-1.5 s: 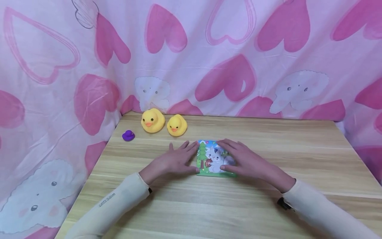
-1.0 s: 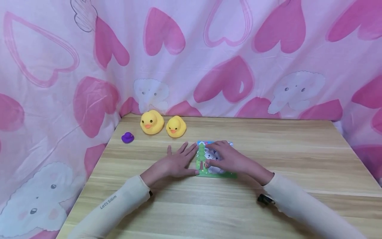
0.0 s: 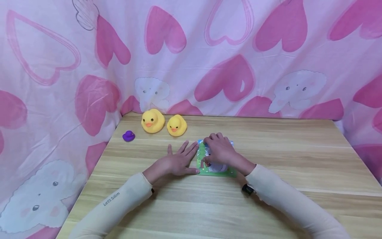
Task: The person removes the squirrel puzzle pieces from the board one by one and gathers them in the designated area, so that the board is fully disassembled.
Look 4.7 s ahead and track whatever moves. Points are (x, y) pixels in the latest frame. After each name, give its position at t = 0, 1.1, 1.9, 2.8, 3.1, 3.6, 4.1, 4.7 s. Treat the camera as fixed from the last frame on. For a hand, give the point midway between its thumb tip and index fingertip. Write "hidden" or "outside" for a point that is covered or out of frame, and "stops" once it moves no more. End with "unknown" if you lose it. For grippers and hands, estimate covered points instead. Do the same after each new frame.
puzzle piece with treetop and sky: (204, 147) (206, 146) (208, 145) (220, 140) (232, 137) (243, 135) stops
right hand: (204, 153) (205, 150) (207, 147) (222, 140) (235, 136) (246, 135) (245, 134) (227, 139)

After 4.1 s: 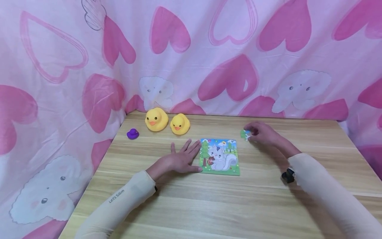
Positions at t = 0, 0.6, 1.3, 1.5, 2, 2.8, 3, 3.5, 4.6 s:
puzzle piece with blue sky and squirrel ear: (218, 145) (218, 145) (218, 145) (218, 145) (218, 145) (219, 145) (219, 144) (228, 141) (256, 134)
right hand: (248, 134) (230, 138) (221, 148) (221, 148) (221, 148) (220, 147) (220, 146) (230, 142) (260, 134)

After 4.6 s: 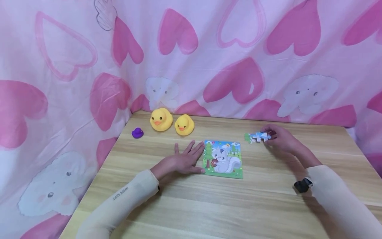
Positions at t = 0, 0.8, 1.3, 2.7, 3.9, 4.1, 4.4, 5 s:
puzzle piece with flower and trees: (235, 148) (235, 148) (235, 148) (235, 148) (233, 150) (233, 148) (240, 144) (268, 138)
right hand: (265, 137) (266, 139) (261, 138) (234, 153) (235, 151) (236, 149) (244, 145) (271, 139)

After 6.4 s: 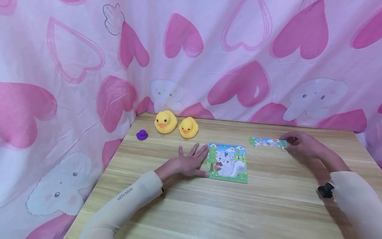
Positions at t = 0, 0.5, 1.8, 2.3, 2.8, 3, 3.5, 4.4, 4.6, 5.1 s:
puzzle piece with tree and squirrel cheek: (215, 160) (215, 160) (215, 160) (215, 160) (215, 160) (216, 159) (215, 157) (243, 150) (252, 150) (257, 150)
right hand: (286, 145) (284, 142) (217, 164) (216, 162) (215, 162) (215, 162) (215, 160) (242, 151) (251, 151) (257, 153)

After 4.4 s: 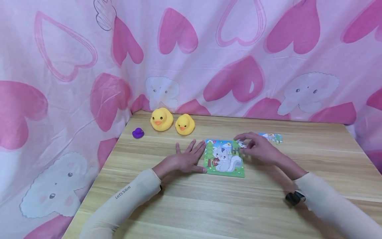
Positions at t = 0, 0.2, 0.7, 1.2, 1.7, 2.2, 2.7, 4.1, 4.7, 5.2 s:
puzzle piece with tree and squirrel cheek: (239, 145) (248, 145) (253, 145) stops
right hand: (239, 147) (248, 146) (253, 148) (253, 149) (243, 151) (226, 157) (223, 159) (226, 156) stops

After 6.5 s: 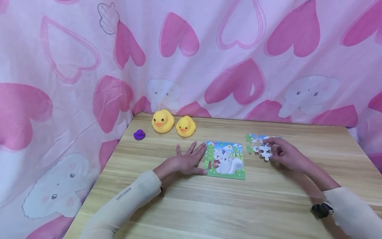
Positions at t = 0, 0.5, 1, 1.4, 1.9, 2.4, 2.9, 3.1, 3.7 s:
right hand: (268, 150) (270, 150) (269, 151) (262, 151) (246, 156) (236, 162) stops

